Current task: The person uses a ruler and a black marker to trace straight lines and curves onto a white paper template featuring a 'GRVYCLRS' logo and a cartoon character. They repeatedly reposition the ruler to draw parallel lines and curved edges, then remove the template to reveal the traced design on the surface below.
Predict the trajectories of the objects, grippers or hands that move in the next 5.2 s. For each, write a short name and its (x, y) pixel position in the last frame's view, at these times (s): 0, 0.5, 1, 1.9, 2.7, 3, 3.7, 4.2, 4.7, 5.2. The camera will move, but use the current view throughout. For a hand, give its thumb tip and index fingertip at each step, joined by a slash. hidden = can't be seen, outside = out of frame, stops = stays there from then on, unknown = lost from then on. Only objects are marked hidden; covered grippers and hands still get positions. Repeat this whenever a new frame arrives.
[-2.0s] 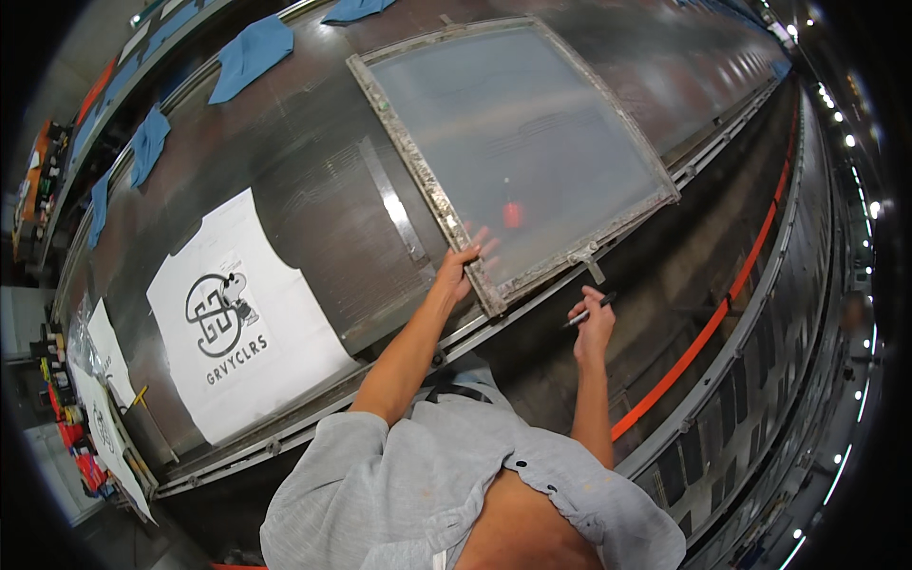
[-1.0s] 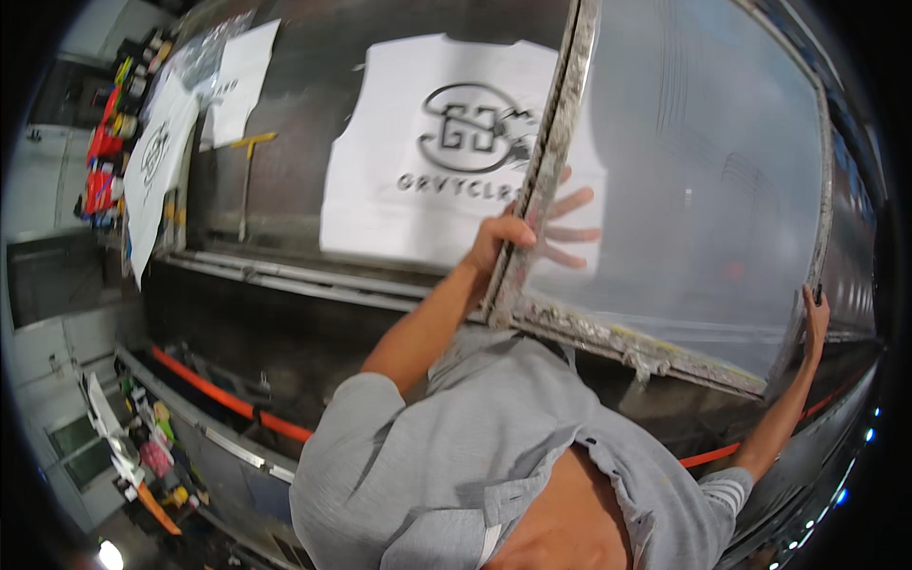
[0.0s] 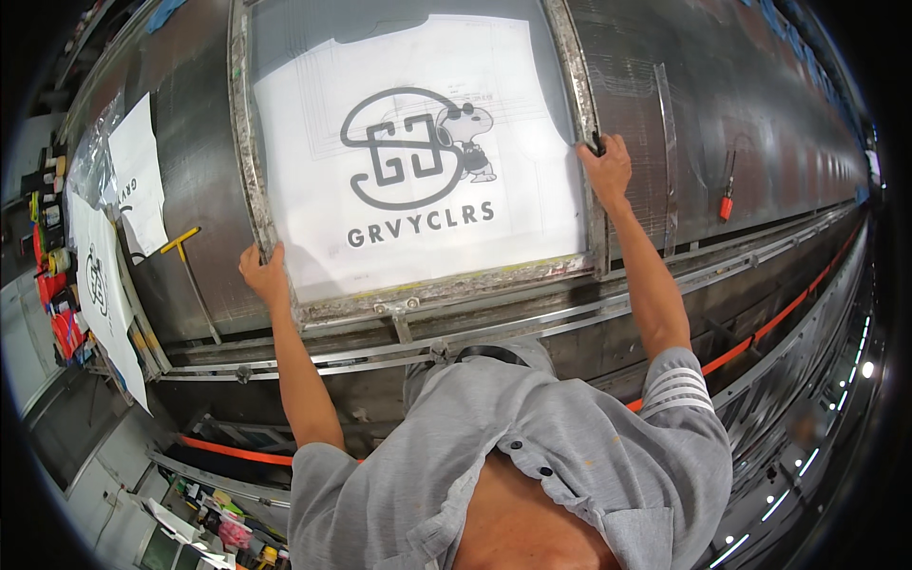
metal-framed mesh screen: (416, 121) (407, 121) (426, 115) (445, 83) (422, 89) (422, 94) (439, 75) (441, 74) stops
black marker: (598, 144) (583, 155) (626, 144) (638, 150) (655, 159) (659, 164) (652, 161) stops
left hand: (280, 244)/(260, 241) (269, 251)/(251, 248) (298, 243)/(276, 241) (318, 248)/(296, 242) (317, 261)/(297, 249) (319, 261)/(300, 249) (309, 266)/(286, 257) stops
right hand: (582, 145)/(599, 140) (566, 156)/(593, 140) (609, 144)/(624, 130) (622, 147)/(637, 134) (642, 156)/(649, 141) (647, 160)/(656, 147) (638, 157)/(648, 143) stops

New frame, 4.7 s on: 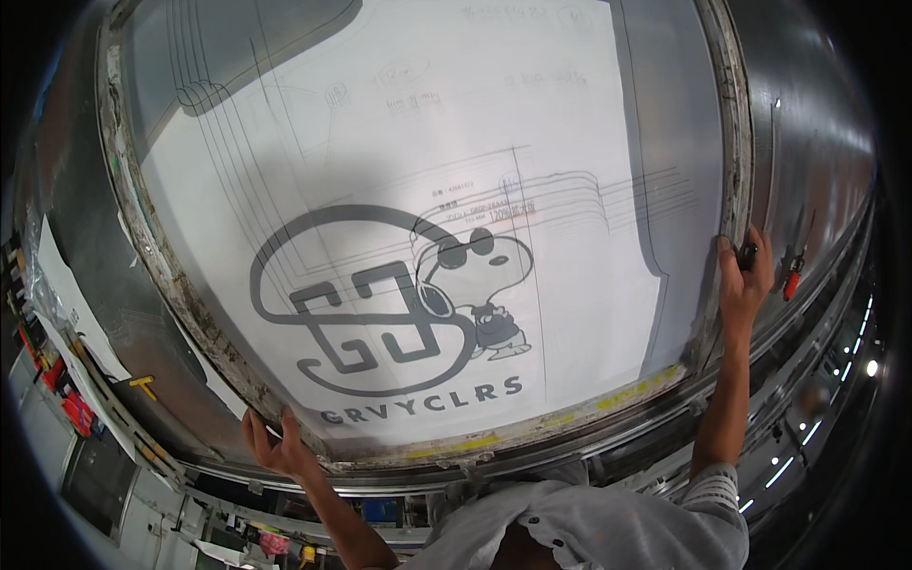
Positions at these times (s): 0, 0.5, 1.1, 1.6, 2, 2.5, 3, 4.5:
metal-framed mesh screen: (428, 185) (427, 182) (427, 191) (425, 190) (426, 192) (424, 203) (468, 244) (440, 192)
black marker: (747, 255) (744, 254) (756, 256) (760, 252) (760, 251) (748, 243) (744, 236) (742, 248)
left hand: (282, 412)/(255, 402) (284, 411)/(258, 401) (306, 417)/(272, 406) (307, 423)/(273, 406) (309, 426)/(275, 410) (280, 402)/(255, 394) (273, 396)/(253, 390) (281, 402)/(259, 395)
right hand: (726, 243)/(742, 225) (727, 242)/(742, 222) (739, 245)/(748, 227) (744, 241)/(751, 221) (745, 241)/(752, 221) (723, 231)/(741, 215) (718, 233)/(738, 214) (724, 240)/(741, 219)

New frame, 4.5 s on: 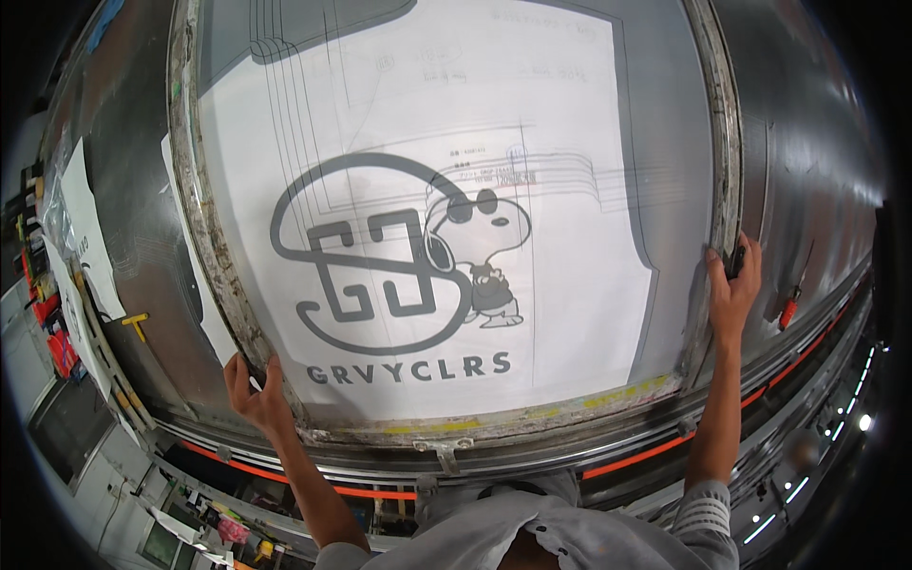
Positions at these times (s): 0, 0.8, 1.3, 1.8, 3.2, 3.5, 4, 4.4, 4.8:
metal-framed mesh screen: (456, 171) (445, 162) (436, 166) (437, 172) (458, 196) (467, 199) (452, 168) stops
black marker: (735, 261) (745, 266) (741, 269) (742, 273) (734, 252) (725, 244) (715, 237) (726, 252) (744, 263)
left hand: (270, 361)/(250, 351) (291, 375)/(262, 361) (278, 375)/(250, 359) (274, 377)/(249, 361) (266, 354)/(245, 345) (268, 347)/(249, 343) (272, 340)/(249, 332) (280, 351)/(257, 341) (293, 370)/(260, 355)
right hand: (717, 252)/(735, 234) (731, 258)/(743, 240) (722, 263)/(737, 236) (720, 263)/(737, 239) (712, 245)/(734, 229) (707, 239)/(731, 222) (702, 233)/(725, 216) (713, 247)/(734, 229) (730, 258)/(745, 239)

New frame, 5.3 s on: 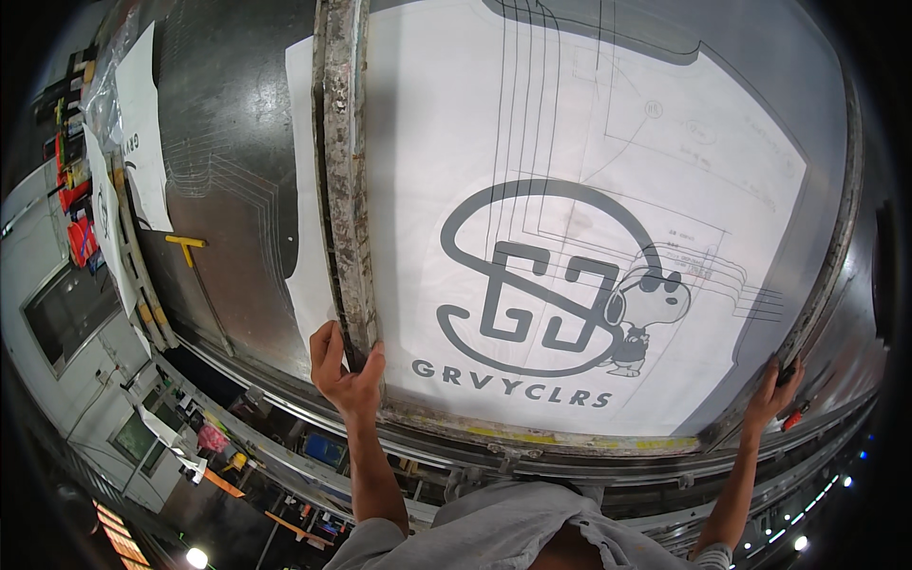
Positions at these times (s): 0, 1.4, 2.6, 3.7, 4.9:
metal-framed mesh screen: (613, 192) (578, 200) (604, 180) (616, 188) (602, 202)
black marker: (785, 373) (778, 377) (778, 351) (776, 356) (781, 372)
left hand: (375, 349)/(343, 323) (353, 344)/(327, 315) (359, 303)/(333, 290) (372, 314)/(341, 298) (374, 346)/(345, 321)
right hand: (778, 363)/(792, 353) (770, 364)/(788, 353) (774, 339)/(789, 334) (770, 342)/(787, 341) (776, 357)/(786, 356)

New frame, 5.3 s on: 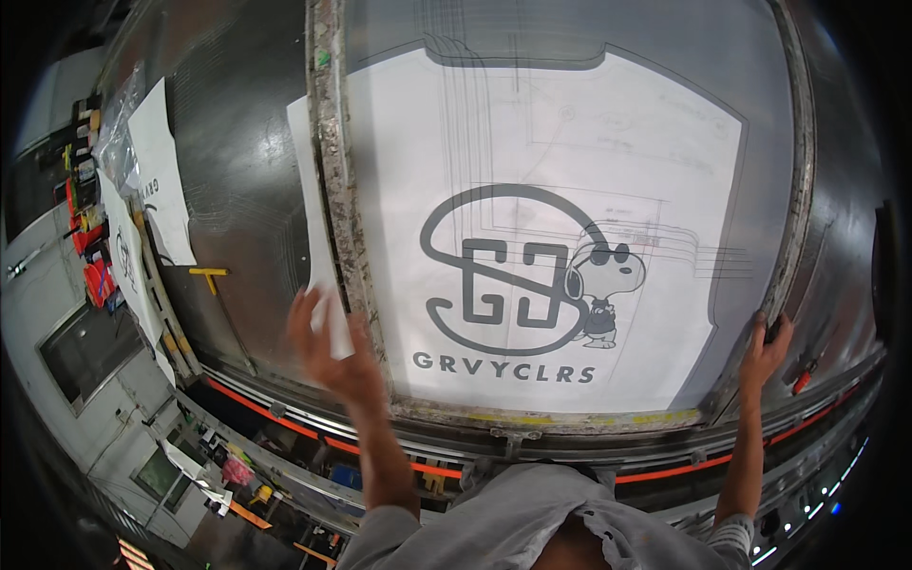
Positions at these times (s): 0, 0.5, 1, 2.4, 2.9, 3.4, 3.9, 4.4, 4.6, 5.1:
metal-framed mesh screen: (570, 197) (561, 199) (591, 228) stops
black marker: (772, 329) (766, 329) (764, 322) (776, 335) (764, 346) (675, 347) (704, 383) (727, 394) (732, 380) (740, 350)
paint-stained metal ruler: (800, 297) (800, 297) (800, 297) (800, 297) (779, 290) (682, 295) (668, 261) (672, 289) (673, 299) (689, 273)
left hand: (372, 316)/(342, 288) (539, 276)/(497, 200) (578, 284)/(549, 206) (515, 456)/(521, 442) (535, 456)/(539, 439) (628, 319)/(637, 281) (670, 299)/(686, 245) unknown
right hand: (765, 317)/(778, 313) (760, 318)/(775, 314) (756, 309)/(775, 306) (773, 344)/(768, 331) (752, 352)/(756, 351) (655, 356)/(653, 360) (697, 394)/(706, 363) (713, 403)/(714, 381) (721, 392)/(724, 369) (727, 368)/(726, 352)

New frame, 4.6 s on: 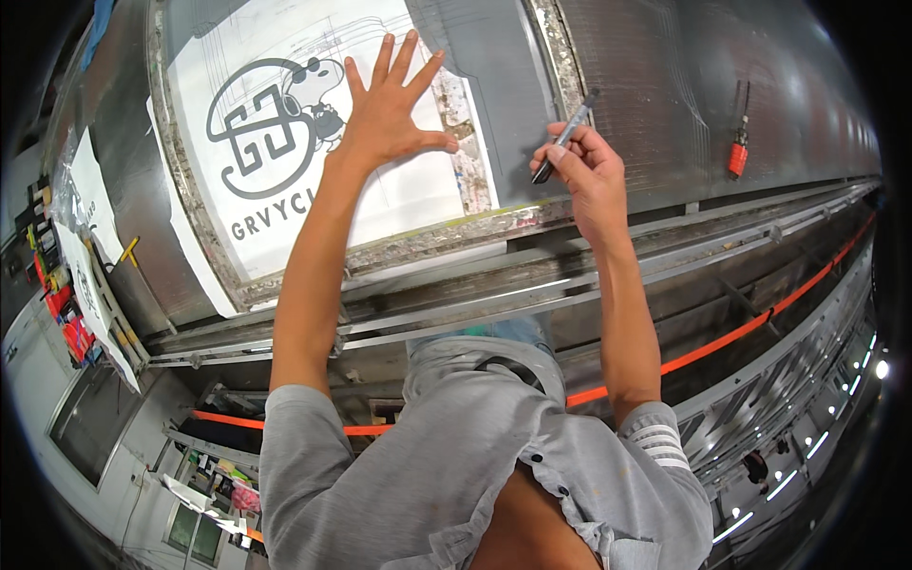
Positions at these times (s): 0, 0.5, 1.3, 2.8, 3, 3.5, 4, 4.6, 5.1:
black marker: (566, 135) (551, 99) (543, 7) (565, 159) (532, 111) (516, 100) (522, 141) (513, 92) (564, 101)
paint-stained metal ruler: (450, 100) (447, 68) (470, 58) (449, 98) (451, 93) (450, 93) (450, 95) (451, 92) (442, 70)
left hand: (454, 149)/(439, 54) (467, 152)/(447, 54) (482, 141)/(457, 56) (465, 169)/(437, 64) (469, 168)/(438, 64) (471, 168)/(441, 65) (470, 166)/(441, 65) (467, 167)/(442, 64) (475, 168)/(436, 68)
right hand: (553, 152)/(548, 131) (546, 125)/(537, 112) (520, 6)/(523, 1) (537, 149)/(541, 142) (507, 102)/(513, 104) (495, 91)/(503, 97) (502, 132)/(514, 138) (493, 99)/(506, 104) (526, 90)/(521, 78)

